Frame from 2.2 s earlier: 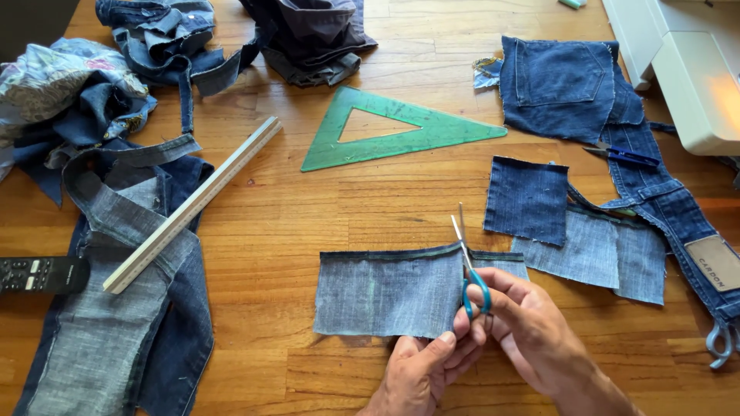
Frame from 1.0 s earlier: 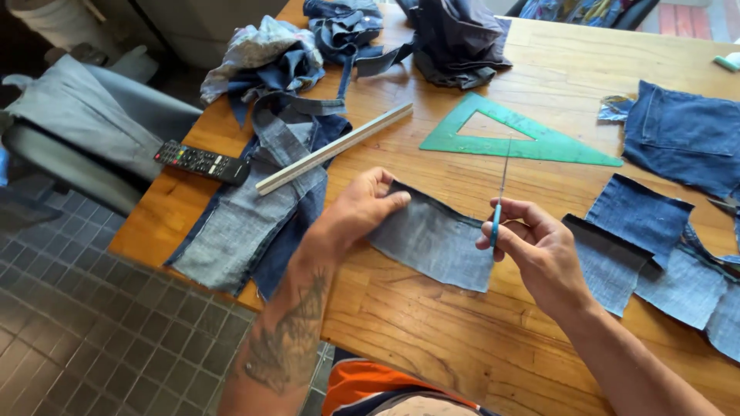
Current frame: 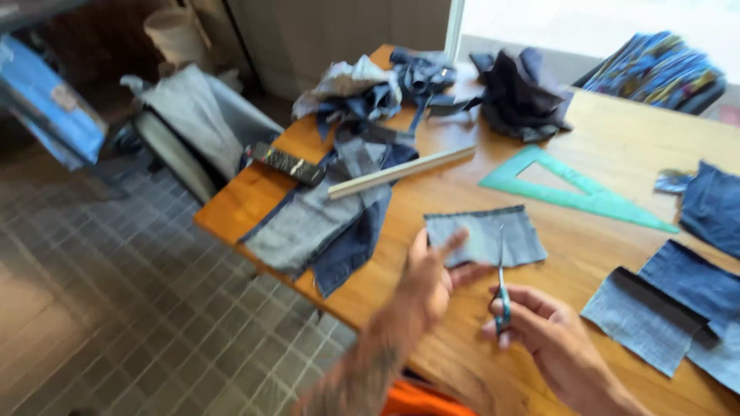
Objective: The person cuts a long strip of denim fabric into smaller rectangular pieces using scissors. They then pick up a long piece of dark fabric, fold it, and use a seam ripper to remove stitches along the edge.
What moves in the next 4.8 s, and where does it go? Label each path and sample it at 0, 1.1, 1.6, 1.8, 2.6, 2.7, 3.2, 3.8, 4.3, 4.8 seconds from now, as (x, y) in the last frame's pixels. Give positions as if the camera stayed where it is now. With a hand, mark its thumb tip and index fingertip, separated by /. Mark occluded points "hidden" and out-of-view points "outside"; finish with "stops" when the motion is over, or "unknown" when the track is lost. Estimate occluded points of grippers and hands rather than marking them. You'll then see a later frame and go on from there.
teal-handled scissors: (502, 287) (488, 303) (473, 296) (477, 292) (469, 287) (472, 286) (473, 268) (470, 259) (470, 265) (474, 252)
left hand: (470, 232)/(443, 222) (460, 238)/(456, 241) (457, 244)/(453, 250) (456, 245)/(452, 256) (454, 238)/(453, 251) (455, 239)/(449, 252) (454, 243)/(464, 258) (455, 242)/(468, 270) (454, 242)/(455, 265) (456, 248)/(467, 271)
right hand: (501, 306)/(489, 292) (485, 327)/(469, 317) (472, 316)/(456, 314) (474, 309)/(460, 309) (461, 305)/(449, 306) (464, 303)/(448, 299) (468, 287)/(455, 288) (470, 279)/(455, 279) (465, 288)/(449, 280) (472, 275)/(457, 276)

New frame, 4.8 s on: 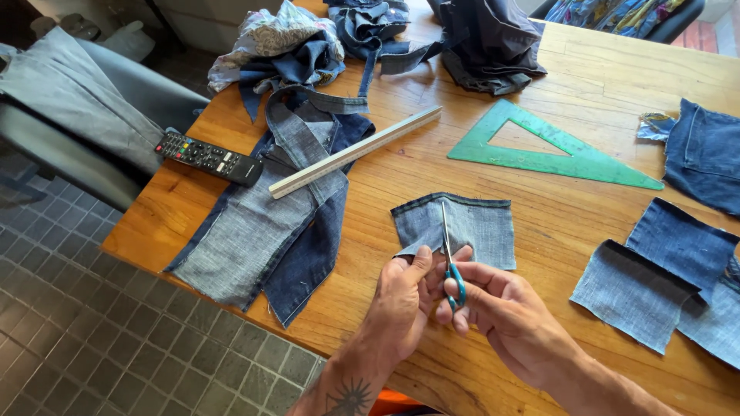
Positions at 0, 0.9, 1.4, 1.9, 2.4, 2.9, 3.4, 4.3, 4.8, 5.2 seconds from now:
teal-handled scissors: (450, 260) (452, 241) (451, 218) (440, 216) (469, 311) (478, 325) stops
light denim strip, trimmed to a square: (460, 229) (456, 224) (466, 219) (466, 230) (466, 230) (472, 244) (535, 220) (530, 207) (613, 221) (613, 221)
light denim square with dark hem: (631, 295) (631, 295) (631, 295) (631, 295) (631, 295) (617, 275) (620, 289) (664, 201) stops
narrow light denim offcut: hidden hidden (420, 226) (407, 234) (359, 215) stops
dark blue denim square: (682, 243) (682, 243) (682, 243) (682, 243) (682, 243) (682, 243) (682, 243) (691, 236) outside outside
left hand: (428, 245)/(442, 270) (426, 257)/(454, 266) (426, 259)/(451, 258) (413, 253)/(440, 246) (338, 216)/(332, 224) (441, 227)/(444, 197) (510, 194)/(501, 179) (523, 191)/(520, 181) (568, 197)/(558, 190) (575, 186)/(568, 184)
right hand: (450, 285)/(433, 283) (454, 266)/(437, 255) (456, 240)/(436, 233) (439, 242)/(429, 226) (501, 332)/(483, 314) (613, 281)/(594, 271) (635, 265)/(638, 262) (671, 233)/(681, 213) (702, 227)/(700, 219) (667, 247)/(690, 249)

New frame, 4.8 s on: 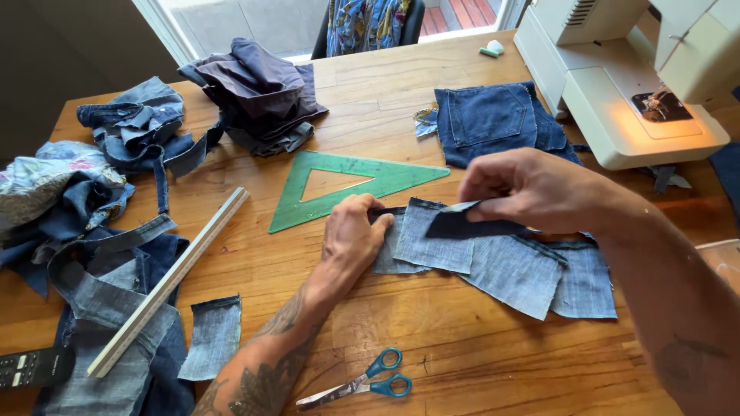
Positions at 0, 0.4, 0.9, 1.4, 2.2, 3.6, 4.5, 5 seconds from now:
dark blue denim square: (472, 222) (522, 258) stops
light denim square with dark hem: (515, 273) (515, 273) (565, 268) (516, 258) stops
jeans waistband with label: (621, 239) (621, 239) (621, 239) (621, 239) (621, 239) (404, 112) (94, 140) (52, 168)
left hand: (391, 214)/(382, 211) (379, 214)/(376, 213) (451, 253)/(454, 223) (428, 232)/(439, 215) (431, 255)/(449, 225) (405, 135)/(392, 116) (89, 95)/(74, 97) (102, 296)/(87, 305)
right hand: (468, 215)/(464, 209) (472, 224)/(487, 218) (545, 253)/(548, 252) (541, 237)/(536, 221) (533, 209)/(531, 181) (461, 93)/(465, 72) (366, 221)/(357, 206) (410, 190)/(403, 184)

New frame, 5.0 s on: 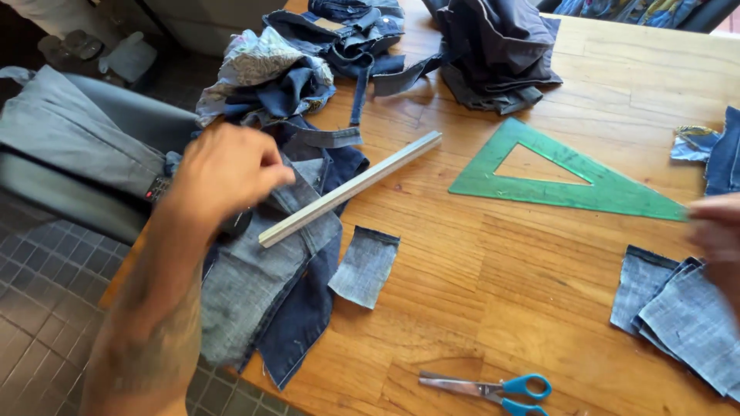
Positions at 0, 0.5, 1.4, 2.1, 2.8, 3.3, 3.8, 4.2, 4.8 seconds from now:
light denim square with dark hem: (697, 324) (697, 324) (684, 317) (425, 360) (664, 316) (708, 351) stops
dark blue pointed denim scrap: (298, 324) (296, 273) (361, 331) (320, 349) (306, 262) (288, 388) stops
long dark purple trouser leg: (495, 44) (495, 44) (495, 44) (495, 44) (495, 44) (487, 22) outside outside (489, 374)
left hand: (298, 178)/(281, 180) (313, 244)/(305, 242) (343, 294)/(333, 286) (321, 332)/(327, 311) (300, 281)/(294, 264) (408, 327)/(380, 254) (339, 52)/outside outside/(515, 287) (352, 400)/(375, 360)
right hand: (668, 221)/(659, 209) outside (624, 287)/(666, 285) (486, 381)/(460, 344) (682, 297)/(688, 297) (473, 85)/(491, 38) outside (635, 415)/(641, 363) (633, 392)/(660, 406)

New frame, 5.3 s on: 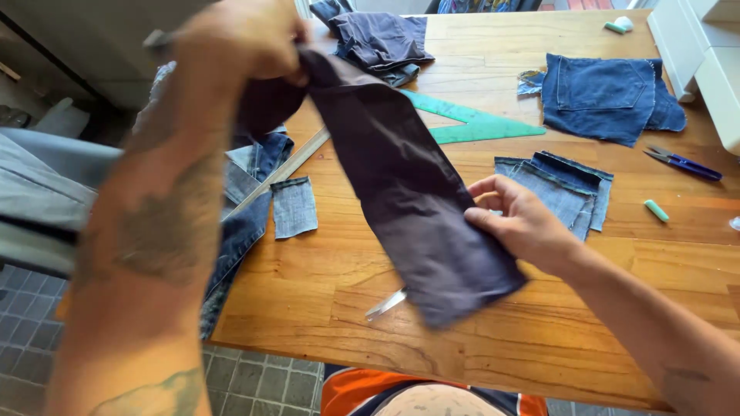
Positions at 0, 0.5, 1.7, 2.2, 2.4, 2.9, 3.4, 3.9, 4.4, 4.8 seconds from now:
teal-handled scissors: (395, 299) (395, 299) (395, 299) (395, 299) (395, 299) (395, 299) (456, 332) (530, 351) (539, 355) (549, 342)
long dark purple trouser leg: (399, 185) (421, 174) (400, 207) (428, 118) (422, 150) (434, 171) (431, 178) (433, 183) (441, 184) (445, 177)
left hand: (297, 83)/(299, 66) (429, 310)/(427, 263) (353, 312)/(360, 302) (245, 94)/(245, 101) (300, 0)/(308, 13) (482, 292)/(471, 259) (439, 310)/(444, 310) (463, 318)/(464, 303) (455, 303)/(462, 297) (457, 291)/(458, 286)
right hand: (467, 214)/(465, 199) (497, 256)/(494, 240) (407, 99)/(406, 95) (625, 84)/(632, 87) (531, 228)/(520, 217) (413, 355)/(424, 325) (468, 358)/(462, 336) (587, 389)/(547, 350) (590, 399)/(550, 336) (566, 378)/(556, 345)

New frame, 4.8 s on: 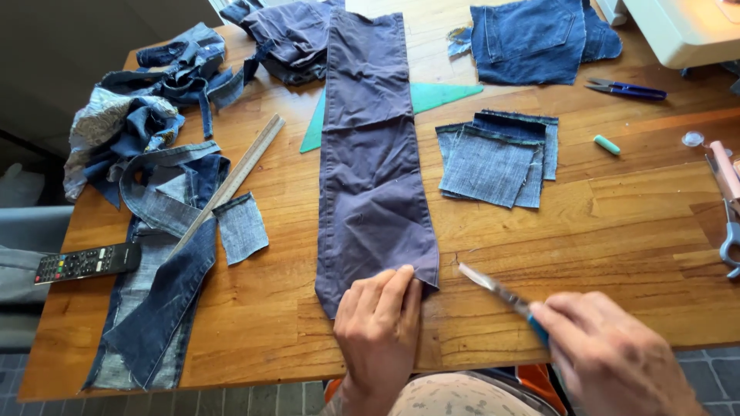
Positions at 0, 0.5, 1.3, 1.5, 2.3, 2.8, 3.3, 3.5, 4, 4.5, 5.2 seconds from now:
teal-handled scissors: (518, 304) (505, 268) (505, 268) (505, 268) (505, 268) (505, 268) (505, 268) (505, 268) (505, 268) (505, 268) hidden
long dark purple trouser leg: (370, 159) (386, 164) (389, 156) (385, 149) (381, 147) (383, 146) (385, 146) (387, 147) (380, 152) (368, 157) (321, 86)
dark blue thread snips: (627, 89) (627, 89) (613, 104) (585, 100) (462, 224) (461, 237) (465, 215) (463, 232) (466, 310) (442, 272) (300, 164)
left hand: (414, 275)/(412, 269) (447, 293)/(452, 284) (453, 264)/(456, 256) (430, 245)/(434, 243) (425, 245)/(424, 225) (423, 231)/(421, 228) (423, 231)/(423, 235) (431, 249)/(434, 249) (435, 260)/(441, 257) (391, 249)/(404, 245) (293, 187)/(286, 183)
right hand: (549, 334)/(532, 304) (464, 289)/(462, 285) (618, 118)/(624, 110) (602, 109)/(600, 97) (452, 231)/(441, 221) (457, 240)/(446, 229) (477, 246)/(456, 233) (490, 274)/(471, 258) (478, 324)/(455, 331) (459, 276)/(442, 292) (315, 175)/(310, 180)

